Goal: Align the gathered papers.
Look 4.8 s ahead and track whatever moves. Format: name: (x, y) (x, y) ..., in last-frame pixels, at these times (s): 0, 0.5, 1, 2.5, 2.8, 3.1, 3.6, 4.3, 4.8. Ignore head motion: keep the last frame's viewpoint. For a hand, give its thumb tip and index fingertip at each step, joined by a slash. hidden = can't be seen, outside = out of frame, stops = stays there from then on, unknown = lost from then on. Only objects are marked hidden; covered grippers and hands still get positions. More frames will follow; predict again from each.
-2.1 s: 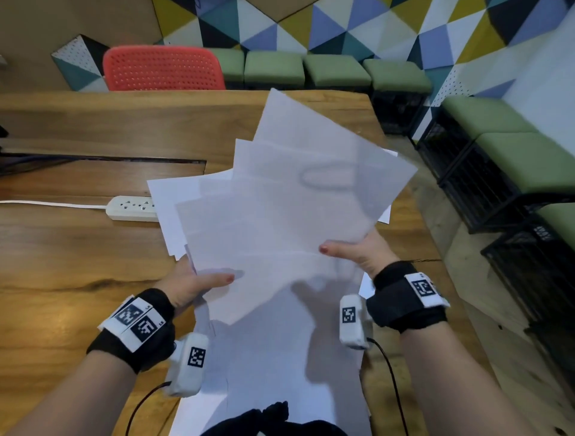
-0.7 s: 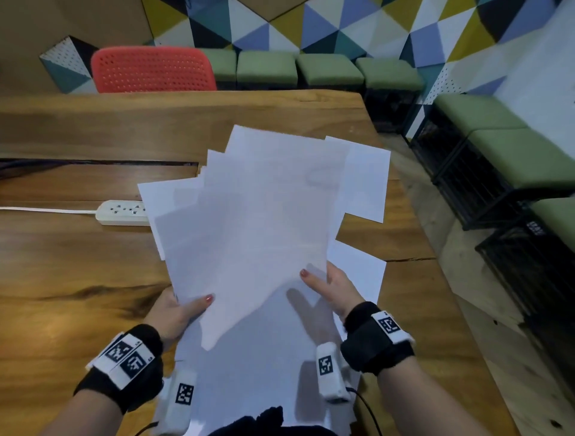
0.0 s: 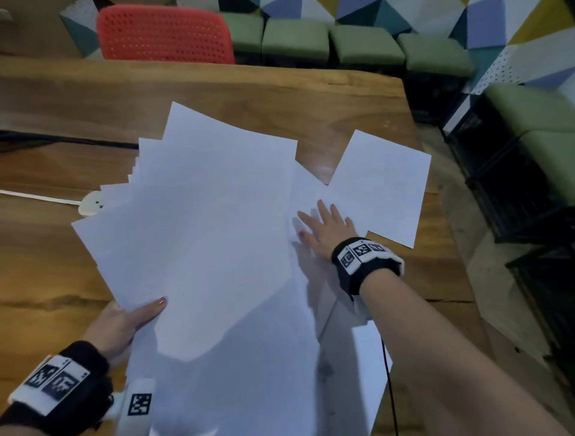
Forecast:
stack of white papers: (220, 270) (224, 280) (236, 289) (238, 316) (235, 312) (234, 310) (246, 313) (276, 302) (266, 304)
white paper sheet: (378, 186) (377, 189) (366, 212) hidden hidden hidden hidden hidden hidden
left hand: (165, 303)/(178, 303) (171, 299)/(182, 296) (182, 303)/(189, 289) (188, 319)/(196, 302) (186, 322)/(196, 308) (186, 325)/(195, 312) (179, 326)/(187, 306) (164, 329)/(166, 317) (172, 329)/(183, 319)
right hand: (302, 232)/(300, 214) (331, 247)/(326, 234) (363, 269)/(367, 248) (333, 316)/(350, 313) (301, 302)/(302, 314) (303, 291)/(299, 295) (329, 324)/(329, 317) (493, 269)/(505, 249) (356, 322)/(355, 304)

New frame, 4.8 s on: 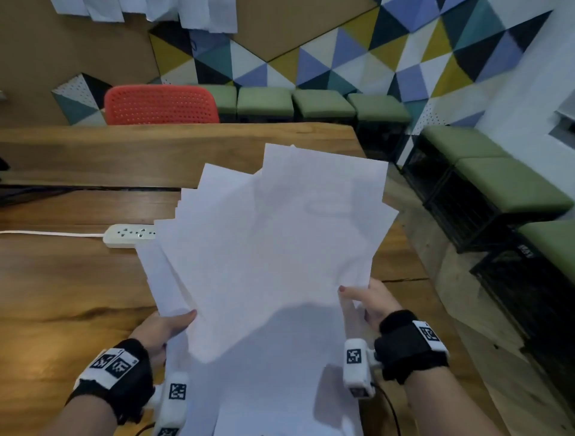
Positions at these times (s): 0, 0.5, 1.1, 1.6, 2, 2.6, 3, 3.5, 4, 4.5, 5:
stack of white papers: (270, 288) (276, 283) (277, 284) (289, 295) (297, 310) (329, 306) (322, 305) (310, 309) (313, 305) (310, 323) (296, 292)
white paper sheet: hidden hidden hidden (166, 263) (166, 263) (210, 269) (206, 290) (205, 290) (211, 283) (264, 214) hidden
left hand: (196, 318)/(204, 311) (214, 309)/(212, 312) (148, 219)/(191, 219) (203, 297)/(201, 296) (240, 364)/(230, 369) (213, 324)/(200, 296) (186, 304)/(144, 288) (193, 311)/(142, 298) (193, 307)/(160, 301) (230, 233)/(230, 212) (255, 305)/(225, 284)
right hand: (338, 290)/(336, 280) (336, 302)/(325, 287) (330, 312)/(316, 298) (337, 320)/(322, 301) (322, 312)/(323, 303) (365, 326)/(378, 330) (348, 314)/(360, 314) (345, 314)/(347, 304) (342, 317)/(351, 307) (341, 318)/(343, 309) (347, 330)/(332, 306)

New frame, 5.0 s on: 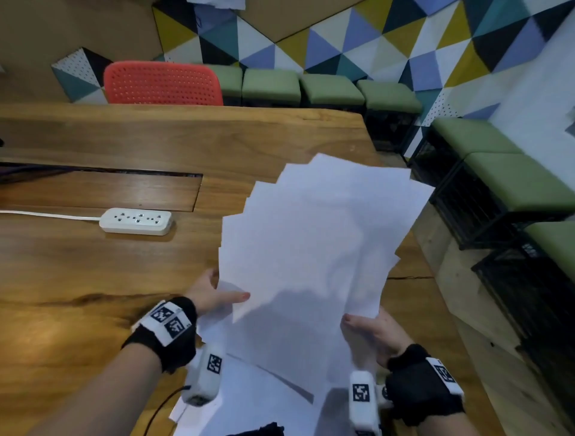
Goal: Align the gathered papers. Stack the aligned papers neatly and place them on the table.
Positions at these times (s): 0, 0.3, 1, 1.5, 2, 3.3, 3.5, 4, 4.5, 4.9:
stack of white papers: (296, 288) (287, 295) (322, 133) (309, 150) (309, 159) (293, 176) (295, 197) (314, 167) (304, 175) (297, 183)
left hand: (253, 299)/(224, 275) (256, 305)/(251, 288) (230, 207)/(229, 205) (228, 235)/(210, 208) (220, 238)/(203, 212) (237, 249)/(214, 203) (233, 256)/(219, 223) (232, 244)/(223, 222) (226, 255)/(210, 231) (225, 280)/(206, 218)
right hand: (348, 331)/(333, 304) (316, 301)/(321, 287) (347, 226)/(359, 215) (327, 257)/(336, 243) (330, 256)/(342, 243) (326, 246)/(342, 226) (333, 249)/(353, 240) (322, 259)/(332, 266) (317, 269)/(330, 253) (327, 264)/(351, 242)

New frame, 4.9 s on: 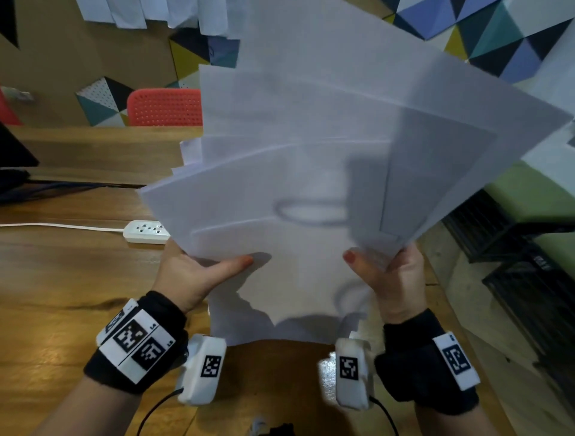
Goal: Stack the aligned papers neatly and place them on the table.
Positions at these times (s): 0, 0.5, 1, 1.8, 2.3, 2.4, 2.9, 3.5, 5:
stack of white papers: (310, 189) (301, 191) (299, 192) (307, 184) (294, 191) (291, 195) (288, 199) (278, 233) (294, 261)
left hand: (251, 270)/(231, 221) (258, 272)/(239, 222) (255, 269)/(242, 221) (246, 259)/(239, 244) (249, 275)/(239, 231) (247, 274)/(238, 229) (244, 271)/(229, 220) (245, 265)/(233, 225) (253, 259)/(241, 247)
right hand: (337, 262)/(358, 240) (340, 260)/(359, 213) (333, 250)/(365, 208) (324, 275)/(328, 266) (329, 245)/(376, 178) (334, 242)/(360, 203) (330, 245)/(340, 202) (311, 208)/(355, 137) (326, 282)/(333, 272)

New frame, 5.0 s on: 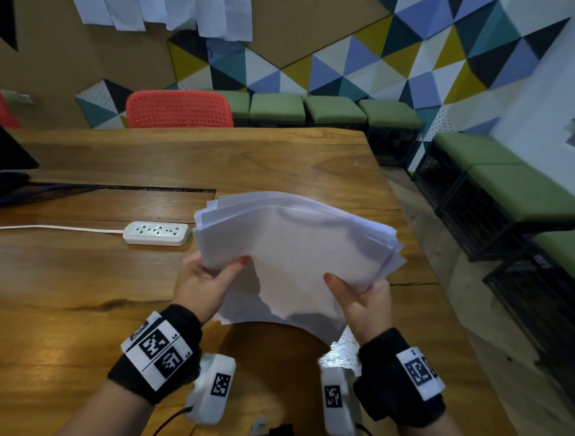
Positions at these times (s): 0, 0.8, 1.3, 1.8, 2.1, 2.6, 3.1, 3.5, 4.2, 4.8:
stack of white papers: (292, 261) (288, 271) (284, 276) (284, 274) stops
left hand: (252, 260)/(240, 247) (208, 192)/(211, 190) (215, 194)/(212, 205) (209, 199)/(224, 214) (202, 199)/(223, 216) (208, 204)/(217, 214) (212, 204)/(221, 214) (187, 203)/(231, 212) (214, 192)/(212, 191) (245, 267)/(235, 250)
right hand: (324, 282)/(332, 272) (379, 223)/(378, 225) (363, 223)/(356, 234) (365, 225)/(348, 233) (374, 222)/(349, 228) (373, 228)/(361, 241) (368, 225)/(357, 226) (394, 222)/(348, 221) (367, 220)/(353, 227) (318, 286)/(329, 272)

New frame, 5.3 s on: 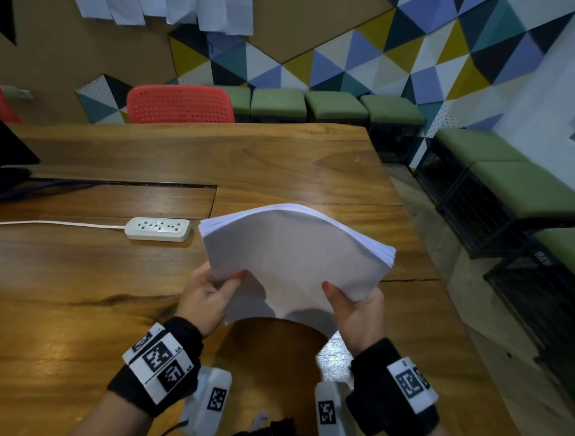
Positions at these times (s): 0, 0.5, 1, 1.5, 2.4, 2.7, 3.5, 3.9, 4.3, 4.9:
stack of white papers: (289, 265) (291, 267) (281, 247) (290, 284) (285, 292) (285, 289) (287, 290) (285, 282) stops
left hand: (243, 270)/(246, 260) (248, 281)/(249, 279) (227, 263)/(227, 251) (221, 290)/(220, 273) (198, 245)/(195, 226) (198, 237)/(195, 231) (200, 237)/(202, 241) (205, 236)/(206, 236) (196, 232)/(207, 232) (200, 235)/(208, 248)
right hand: (323, 284)/(327, 277) (321, 287)/(326, 278) (342, 288)/(342, 270) (343, 305)/(352, 287) (378, 273)/(391, 250) (382, 271)/(380, 254) (374, 262)/(373, 260) (379, 263)/(366, 262) (376, 259)/(368, 267) (380, 259)/(364, 269)

